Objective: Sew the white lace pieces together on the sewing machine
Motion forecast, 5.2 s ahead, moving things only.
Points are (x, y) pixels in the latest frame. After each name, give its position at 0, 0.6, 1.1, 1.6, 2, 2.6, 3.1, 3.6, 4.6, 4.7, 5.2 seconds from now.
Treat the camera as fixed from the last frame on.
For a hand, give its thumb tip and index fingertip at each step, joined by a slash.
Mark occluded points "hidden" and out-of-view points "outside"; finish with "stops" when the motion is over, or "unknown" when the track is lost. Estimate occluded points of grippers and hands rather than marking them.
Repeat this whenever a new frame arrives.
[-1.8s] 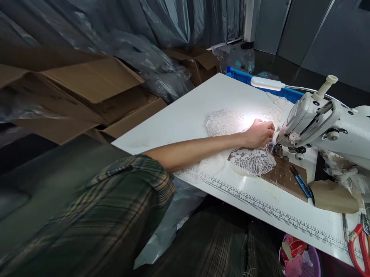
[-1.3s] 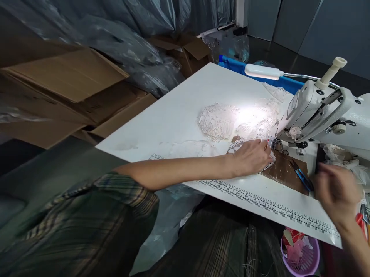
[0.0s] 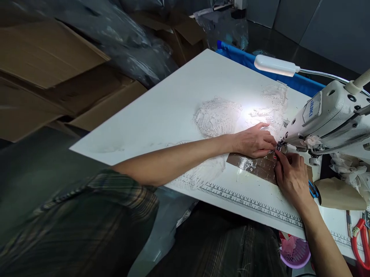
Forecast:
white lace piece: (201, 168) (201, 168) (203, 162) (260, 174) (259, 163) (260, 160) (262, 161) stops
left hand: (269, 150)/(271, 155) (272, 141)/(278, 140) (225, 175)/(217, 173) (269, 169)/(265, 168) (273, 174)/(273, 176) (274, 164)/(276, 158) (272, 169)/(276, 159) (273, 167)/(277, 157) (275, 169)/(278, 158) stops
right hand: (278, 162)/(275, 151) (279, 163)/(274, 152) (296, 182)/(294, 169) (297, 178)/(294, 167) (284, 175)/(277, 164) (277, 165)/(276, 165) (281, 161)/(282, 164) (278, 167)/(276, 169) (277, 168)/(279, 171) (277, 166)/(278, 170) (286, 161)/(281, 159)

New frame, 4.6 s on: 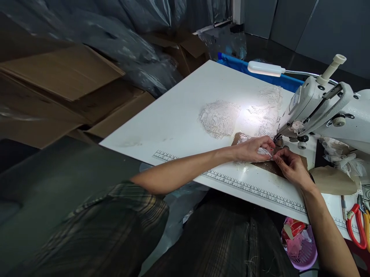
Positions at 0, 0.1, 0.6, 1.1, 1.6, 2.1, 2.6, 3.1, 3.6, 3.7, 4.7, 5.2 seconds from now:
white lace piece: (259, 152) (259, 152) (260, 152) (260, 153) (259, 153) (258, 153) (254, 154) (253, 151) (264, 154) (265, 153) (262, 158) (264, 165)
left hand: (271, 158)/(274, 150) (269, 159)/(274, 150) (271, 160)/(273, 150) (269, 161)/(274, 153) (271, 162)/(275, 155) (272, 162)/(271, 162) (271, 160)/(269, 162) (268, 159)/(266, 158) (272, 158)/(274, 143) (272, 158)/(275, 142) (264, 166)/(270, 149) (268, 159)/(274, 152)
right hand: (271, 156)/(274, 160) (272, 155)/(274, 160) (280, 151)/(277, 151) (273, 159)/(275, 160) (270, 156)/(274, 161) (278, 154)/(279, 157) (275, 157)/(278, 160) (269, 162)/(271, 165) (274, 166)/(276, 149) (269, 162)/(270, 147) (280, 157)/(277, 159) (277, 156)/(277, 162)

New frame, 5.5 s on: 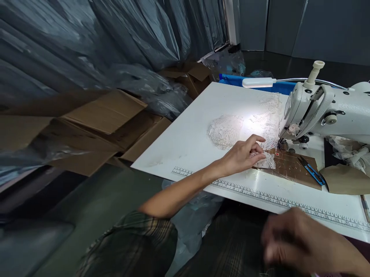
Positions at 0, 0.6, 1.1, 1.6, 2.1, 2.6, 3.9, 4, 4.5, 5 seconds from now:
white lace piece: (263, 160) (265, 170) (266, 173) (265, 179) (264, 180) (263, 180) (254, 182) (254, 182) (254, 182) (266, 171)
left hand: (264, 154)/(265, 142) (275, 169)/(272, 152) (281, 169)/(275, 169) (277, 169)/(276, 168) (277, 169)/(273, 171) (275, 169)/(274, 172) (271, 182)/(274, 160) (270, 182)/(275, 160) (270, 178)/(273, 167) (283, 172)/(283, 179)
right hand: (261, 243)/(270, 239) (270, 172)/(271, 175) (273, 172)/(273, 175) (285, 169)/(282, 169) (277, 174)/(273, 173) (277, 172)/(278, 174) (271, 174)/(268, 175) (268, 174)/(268, 177) (275, 164)/(277, 170) (279, 187)/(276, 152)

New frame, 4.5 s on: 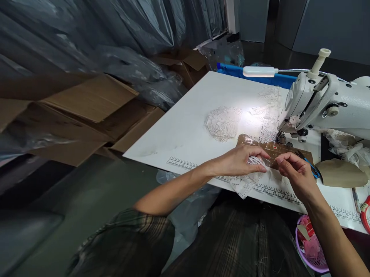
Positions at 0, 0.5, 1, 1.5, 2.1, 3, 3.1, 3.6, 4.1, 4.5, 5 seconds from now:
white lace piece: (268, 131) (268, 131) (270, 127) (271, 126) (274, 125) (271, 127) (271, 127) (272, 127) (272, 109) stops
white lace piece: (251, 174) (264, 164) (263, 165) (263, 161) (259, 166) (255, 158) (254, 158) (255, 158) (257, 160) (255, 148) (265, 138)
left hand: (267, 170)/(271, 160) (281, 164)/(280, 171) (269, 125)/(268, 126) (269, 137)/(265, 141) (269, 151)/(270, 148) (268, 147)/(268, 149) (267, 149)/(267, 148) (270, 146)/(265, 148) (265, 149)/(261, 151) (272, 142)/(270, 137) (265, 151)/(260, 155)
right hand: (274, 157)/(275, 163) (276, 179)/(275, 145) (270, 160)/(261, 155) (295, 179)/(284, 172) (266, 168)/(261, 153) (284, 155)/(276, 150) (281, 155)/(274, 150) (275, 160)/(272, 147) (265, 156)/(263, 161) (257, 160)/(264, 161) (277, 151)/(270, 145)

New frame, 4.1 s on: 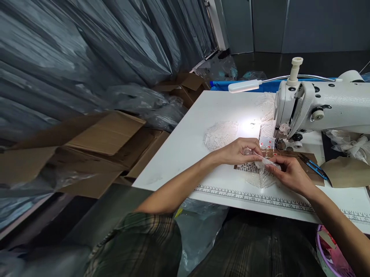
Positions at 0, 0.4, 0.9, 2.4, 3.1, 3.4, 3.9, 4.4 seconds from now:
white lace piece: (258, 169) (256, 156) (265, 145) (266, 144) (267, 145) stops
left hand: (263, 159)/(260, 160) (272, 148)/(269, 143) (265, 159)/(262, 164) (259, 155)/(264, 157) (268, 164)/(269, 167) (268, 164)/(269, 167) stops
right hand: (264, 166)/(264, 170) (258, 171)/(266, 170) (278, 156)/(271, 151) (285, 156)/(275, 150) (284, 153)/(277, 148) (281, 157)/(274, 152) (283, 158)/(275, 149) (286, 167)/(273, 162)

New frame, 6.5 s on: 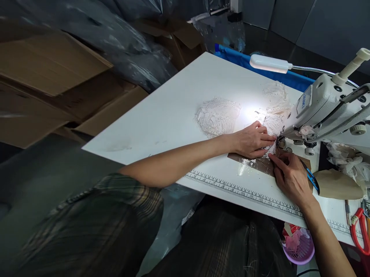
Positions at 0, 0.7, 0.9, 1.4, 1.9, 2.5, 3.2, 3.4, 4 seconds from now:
white lace piece: (269, 134) (270, 133) (270, 132) (270, 132) (270, 130) stops
left hand: (266, 150)/(274, 148) (267, 151)/(273, 147) (268, 150)/(274, 147) (268, 150)/(274, 146) (269, 149)/(270, 151) (269, 145)/(272, 144) (269, 148)/(267, 151) (273, 144)/(271, 147) (270, 147)/(268, 151)
right hand: (277, 164)/(268, 154) (277, 164)/(269, 154) (277, 164)/(269, 154) (277, 164)/(269, 154) (276, 164)/(269, 153) (275, 159)/(272, 147) (285, 160)/(279, 153) (284, 161)/(279, 153) (285, 159)/(276, 151)

